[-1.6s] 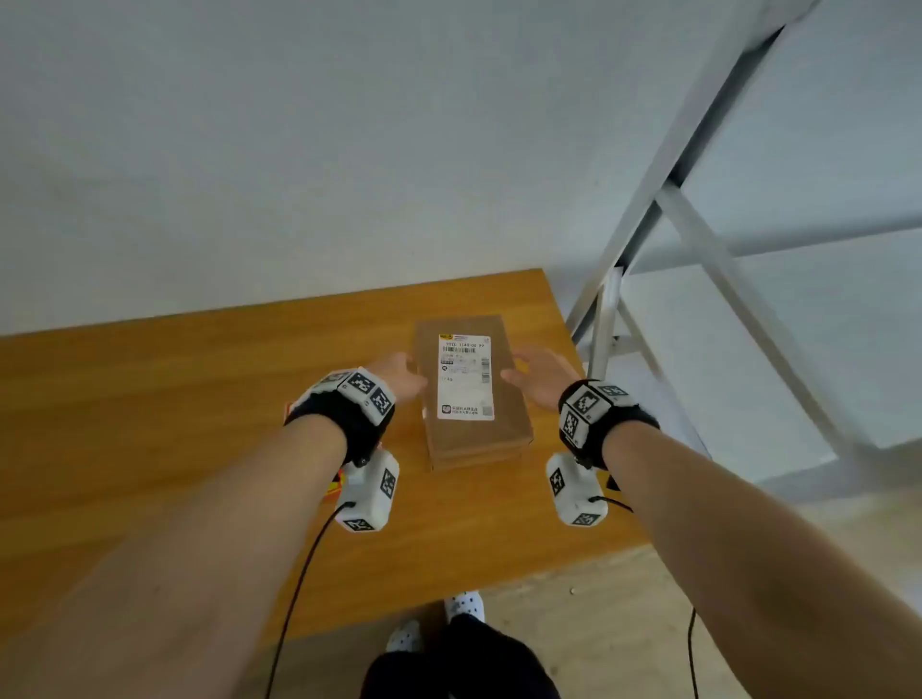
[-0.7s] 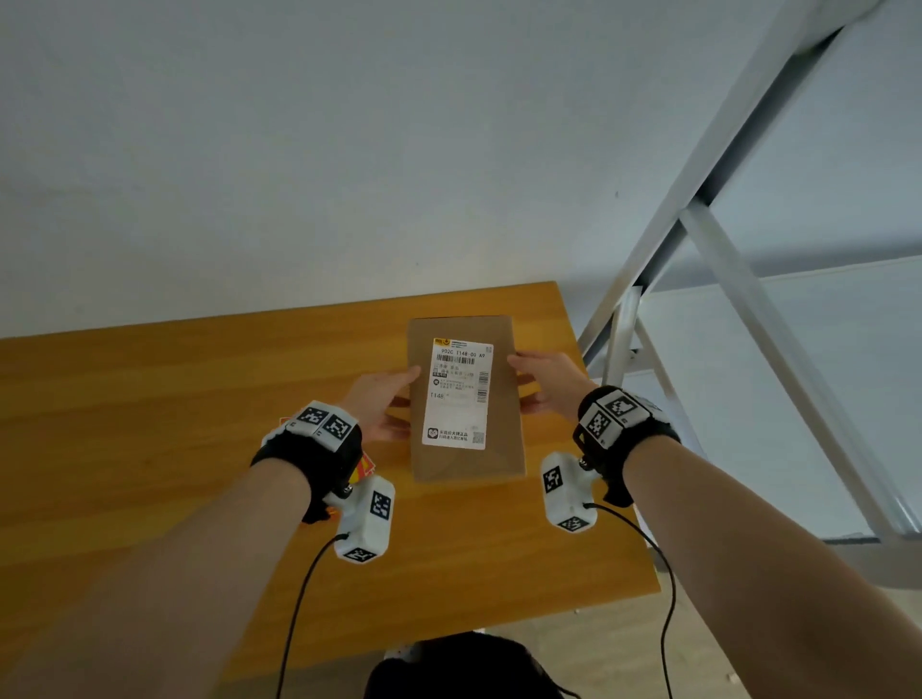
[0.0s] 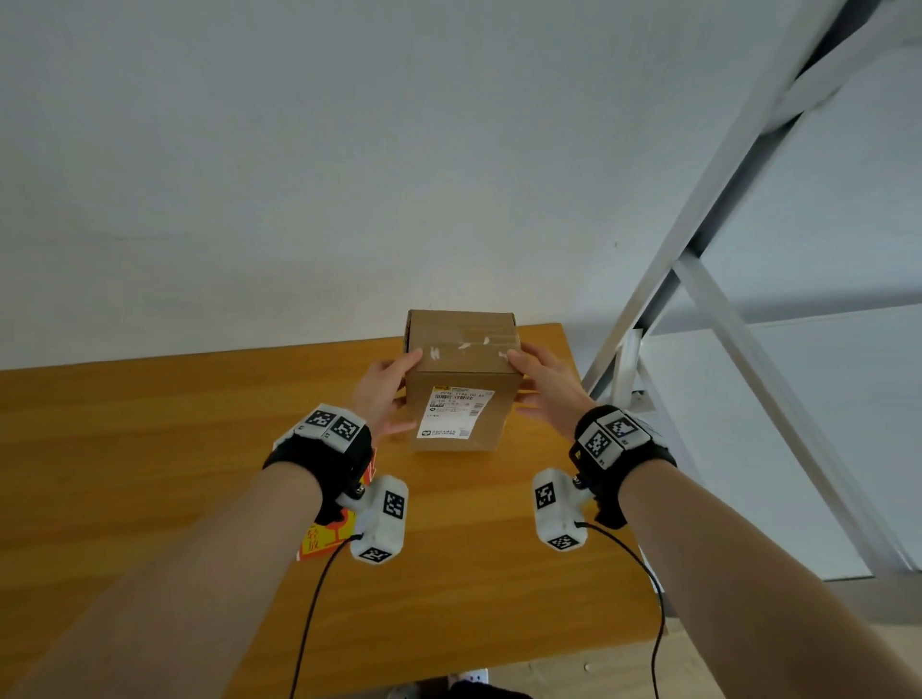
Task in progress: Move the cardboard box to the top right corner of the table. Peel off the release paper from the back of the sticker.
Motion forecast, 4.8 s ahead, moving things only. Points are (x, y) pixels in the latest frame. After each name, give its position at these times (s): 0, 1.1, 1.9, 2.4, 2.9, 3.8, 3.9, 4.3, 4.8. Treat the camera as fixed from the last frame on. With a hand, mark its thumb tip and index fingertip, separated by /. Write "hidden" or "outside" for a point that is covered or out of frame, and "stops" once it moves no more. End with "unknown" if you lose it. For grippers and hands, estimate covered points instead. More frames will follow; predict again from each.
yellow and red fragile sticker: (327, 530) (327, 530) (327, 530) (324, 512) (321, 506) (322, 511) (323, 509) (332, 510) (348, 512)
left hand: (426, 353)/(412, 364) (378, 377)/(372, 353) (250, 519)/(270, 498) (265, 551)/(281, 542) (275, 546)/(289, 542) (298, 530)/(297, 533) (298, 531)/(296, 532) (294, 542)/(300, 541) (278, 556)/(281, 559)
right hand: (504, 354)/(512, 347) (481, 358)/(492, 325) (321, 505)/(329, 470) (311, 564)/(313, 506) (308, 546)/(308, 512) (302, 544)/(313, 523) (294, 539)/(312, 522) (325, 523)/(328, 527) (380, 498)/(374, 505)

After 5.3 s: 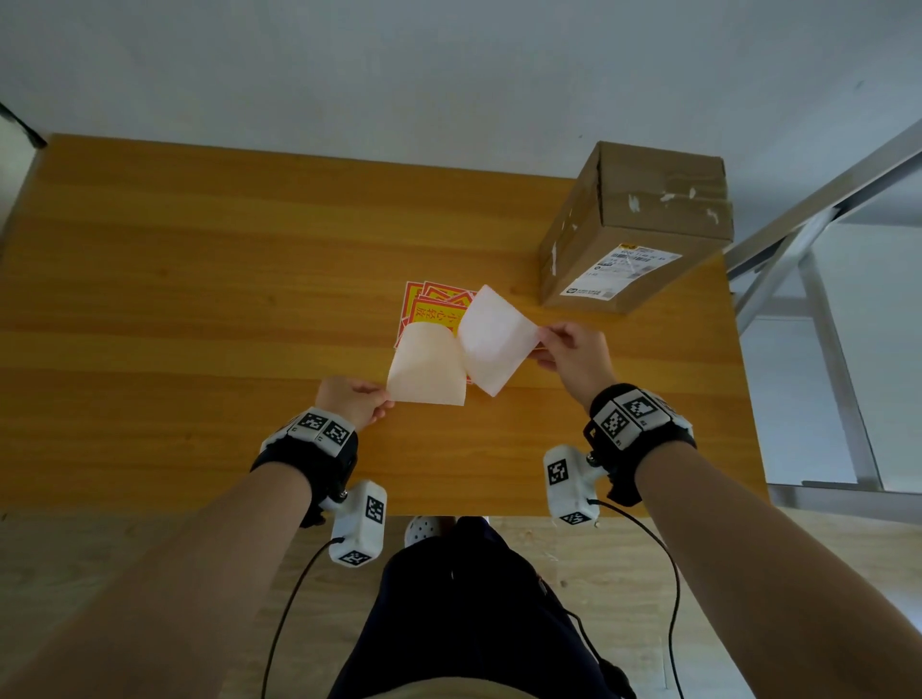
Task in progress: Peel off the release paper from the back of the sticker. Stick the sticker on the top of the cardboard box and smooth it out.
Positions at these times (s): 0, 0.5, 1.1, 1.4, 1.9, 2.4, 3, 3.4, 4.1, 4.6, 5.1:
yellow and red fragile sticker: (497, 340) (508, 335) (529, 337) (566, 320) (518, 323) (511, 222) (525, 154) (627, 133) (681, 168) (683, 174) (682, 184)
left hand: (385, 392)/(387, 394) (386, 389)/(389, 393) (383, 391)/(385, 391) (389, 393)/(388, 395) (467, 289)/(467, 293) (488, 209)/(480, 221) (446, 141)/(451, 149) (554, 125)/(553, 135) (631, 171)/(602, 177) (633, 177)/(598, 186) (633, 186)/(609, 193)
right hand: (543, 329)/(533, 333) (550, 311)/(538, 312) (579, 309)/(568, 308) (596, 304)/(584, 305) (538, 286)/(523, 286) (489, 248)/(472, 235) (568, 182)/(594, 164) (662, 161)/(666, 157) (706, 179)/(710, 178) (714, 177)/(725, 168) (714, 179)/(722, 170)

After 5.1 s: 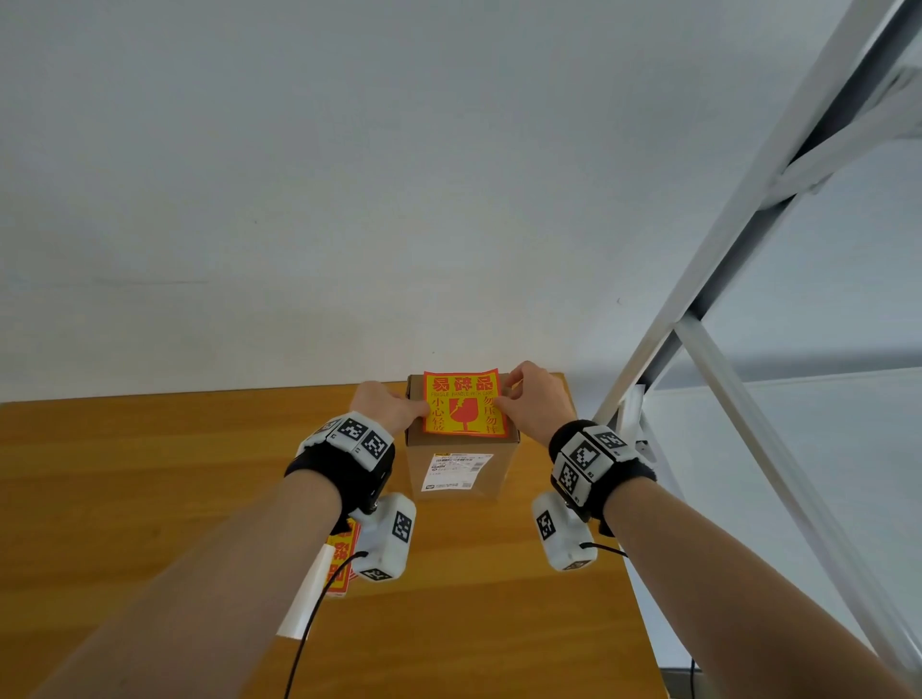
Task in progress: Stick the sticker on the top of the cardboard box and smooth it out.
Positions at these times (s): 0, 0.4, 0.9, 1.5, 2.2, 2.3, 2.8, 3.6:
left hand: (435, 405)/(416, 413) (433, 376)/(420, 371) (463, 408)/(450, 368) (453, 432)/(441, 374) (444, 408)/(438, 369) (445, 411)/(438, 371) (453, 440)/(438, 375) (441, 444)/(434, 381)
right hand: (496, 393)/(506, 383) (498, 377)/(503, 361) (475, 407)/(485, 370) (456, 441)/(468, 374) (463, 402)/(465, 366) (457, 404)/(457, 369) (456, 446)/(468, 379) (470, 443)/(473, 384)

